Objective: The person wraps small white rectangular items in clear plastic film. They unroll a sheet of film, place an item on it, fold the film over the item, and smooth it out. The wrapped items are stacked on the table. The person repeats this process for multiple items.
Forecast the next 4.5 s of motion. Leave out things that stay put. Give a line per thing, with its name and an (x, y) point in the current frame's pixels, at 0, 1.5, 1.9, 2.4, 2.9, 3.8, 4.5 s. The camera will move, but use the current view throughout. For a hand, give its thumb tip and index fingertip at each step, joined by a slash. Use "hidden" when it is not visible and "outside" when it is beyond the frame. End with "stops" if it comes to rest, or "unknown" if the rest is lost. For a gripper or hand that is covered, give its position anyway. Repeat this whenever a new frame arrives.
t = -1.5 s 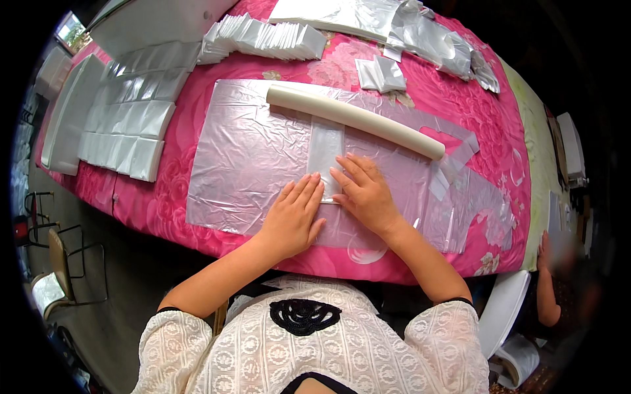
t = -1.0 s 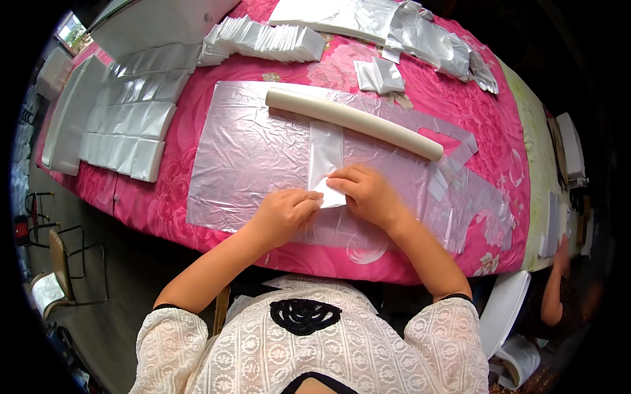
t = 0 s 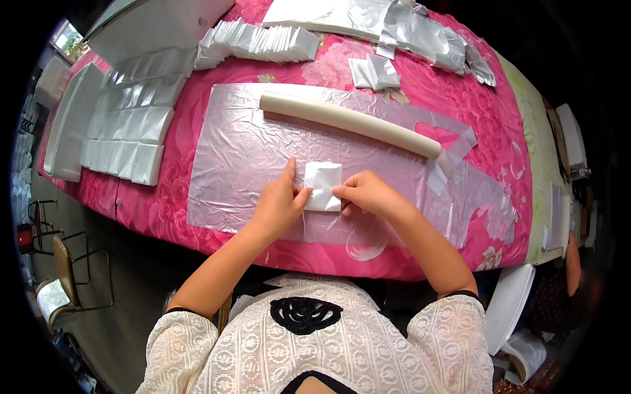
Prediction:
white plastic pipe roller: (352, 119) (352, 119) (352, 119) (356, 124) (368, 123) (401, 201) (424, 196)
folded white plastic apron: (323, 186) hidden (348, 80) (387, 69) stops
translucent plastic apron sheet: (301, 158) (301, 158) (301, 158) (301, 158) (381, 175) (395, 183) (380, 178)
left hand: (307, 191)/(295, 163) (261, 281)/(263, 280) (264, 261)/(259, 239) (262, 249)/(262, 226) (339, 141)/(354, 114) (382, 213)/(397, 205) (380, 213)/(377, 218)
right hand: (332, 190)/(339, 205) (256, 279)/(236, 255) (365, 81)/(362, 83) (427, 162)/(436, 147) (472, 153)/(469, 153) (499, 210)/(502, 207) (380, 267)/(389, 245)

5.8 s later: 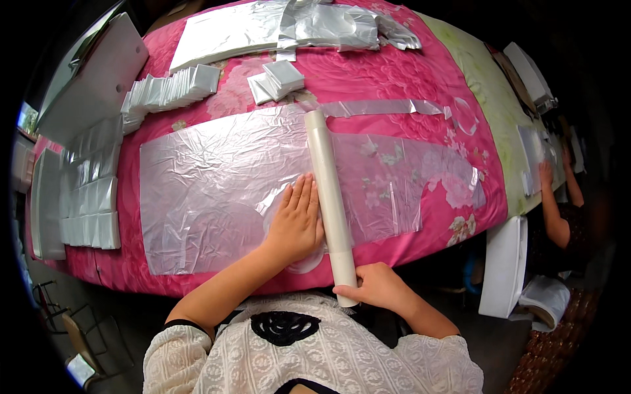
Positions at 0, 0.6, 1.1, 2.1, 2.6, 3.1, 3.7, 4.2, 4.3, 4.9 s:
white plastic pipe roller: (330, 204) (333, 206) (333, 206) (333, 206) (333, 206) (320, 209) (182, 223) (157, 226) (149, 227) (195, 213)
translucent plastic apron sheet: (281, 187) (280, 180) (284, 180) (252, 187) (249, 185) (245, 189) (193, 190) (168, 195) (163, 190) (205, 184)
right hand: (336, 286)/(355, 281) (365, 89)/(352, 90) (485, 78)/(475, 74) (277, 165)/(284, 148) (447, 102)/(443, 103) (321, 249)/(309, 209) (193, 259)/(176, 236) (143, 228)/(152, 187) (134, 222)/(141, 199) (174, 229)/(186, 211)

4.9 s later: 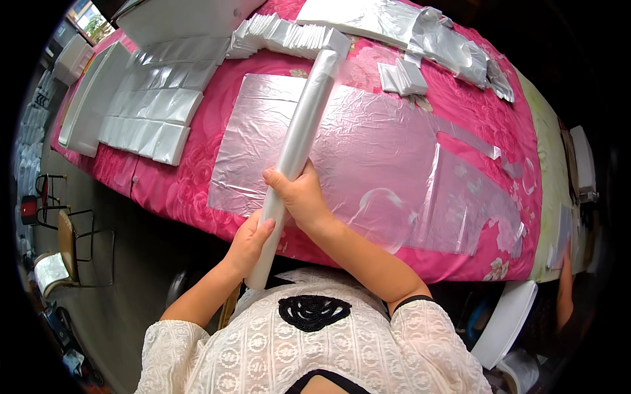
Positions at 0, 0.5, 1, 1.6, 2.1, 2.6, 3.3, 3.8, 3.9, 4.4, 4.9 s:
white plastic pipe roller: (293, 163) (288, 225) (285, 242) (327, 221) (348, 202) (354, 191) (387, 115) stops
translucent plastic apron sheet: (301, 140) (311, 194) (342, 178) (362, 178) (362, 174) (356, 175) (355, 183) (358, 177) (360, 167) (360, 159) (359, 181)
left hand: (275, 223)/(283, 217) (262, 275)/(275, 275) (251, 291)/(265, 287) (287, 242)/(292, 213) (331, 275)/(349, 232) (340, 268)/(356, 242) (317, 269)/(333, 259) (336, 216)/(350, 190) (337, 195)/(342, 172) (348, 214)/(355, 179) (341, 226)/(349, 211)
right hand: (268, 169)/(282, 157) (351, 126)/(351, 130) (396, 120)/(395, 122) (400, 118)/(399, 120) (397, 112)/(397, 110) (362, 200)/(359, 176) (364, 234)/(346, 216) (367, 207)/(363, 198) (367, 193)/(366, 192) (368, 188)/(376, 162) (373, 205)/(361, 195)

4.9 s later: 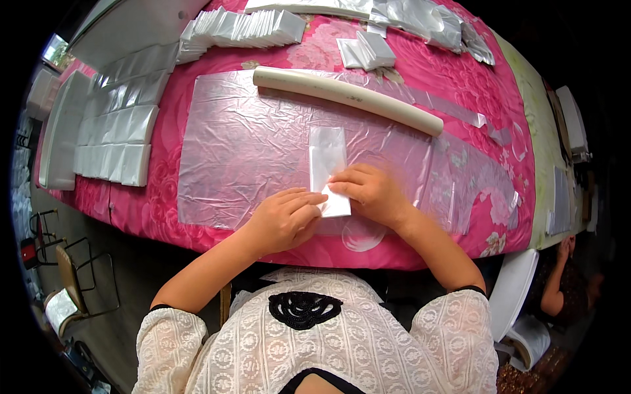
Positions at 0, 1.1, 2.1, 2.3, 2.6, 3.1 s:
translucent plastic apron sheet: (328, 171) (331, 172) (314, 176) (267, 244) (272, 254) (375, 55)
left hand: (316, 222)/(321, 206) (319, 178)/(304, 142) (276, 247)/(281, 245) (251, 266)/(257, 264) (258, 258)/(256, 246) (342, 58)/(334, 62)
right hand: (348, 194)/(333, 186) (342, 171)/(349, 188) (290, 200)/(297, 156) (247, 261)/(245, 217) (272, 241)/(272, 232) (385, 54)/(391, 54)

